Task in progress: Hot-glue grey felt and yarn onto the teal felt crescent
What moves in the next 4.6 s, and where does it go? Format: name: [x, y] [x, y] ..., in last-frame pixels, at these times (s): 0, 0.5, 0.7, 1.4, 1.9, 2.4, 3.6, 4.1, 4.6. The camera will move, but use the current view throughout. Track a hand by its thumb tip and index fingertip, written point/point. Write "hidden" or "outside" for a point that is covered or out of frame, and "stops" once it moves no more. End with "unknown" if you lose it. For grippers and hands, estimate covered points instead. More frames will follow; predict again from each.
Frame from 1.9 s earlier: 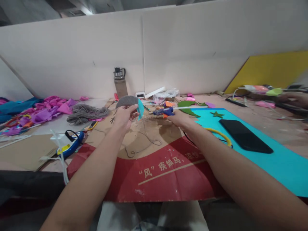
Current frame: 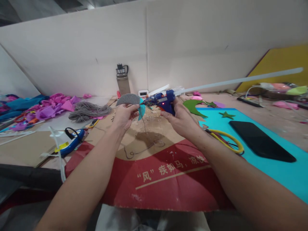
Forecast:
blue hot glue gun: [164, 100] [165, 99] [165, 99] [167, 97] [168, 97] [169, 96] [170, 96] [170, 96] [173, 95]
right hand: [163, 110]/[160, 96] [163, 110]/[162, 95] [163, 110]/[162, 94] [165, 109]/[164, 95] [165, 108]/[165, 91] [166, 108]/[166, 91] [166, 107]/[166, 91] [167, 106]/[167, 90] [169, 105]/[169, 98]

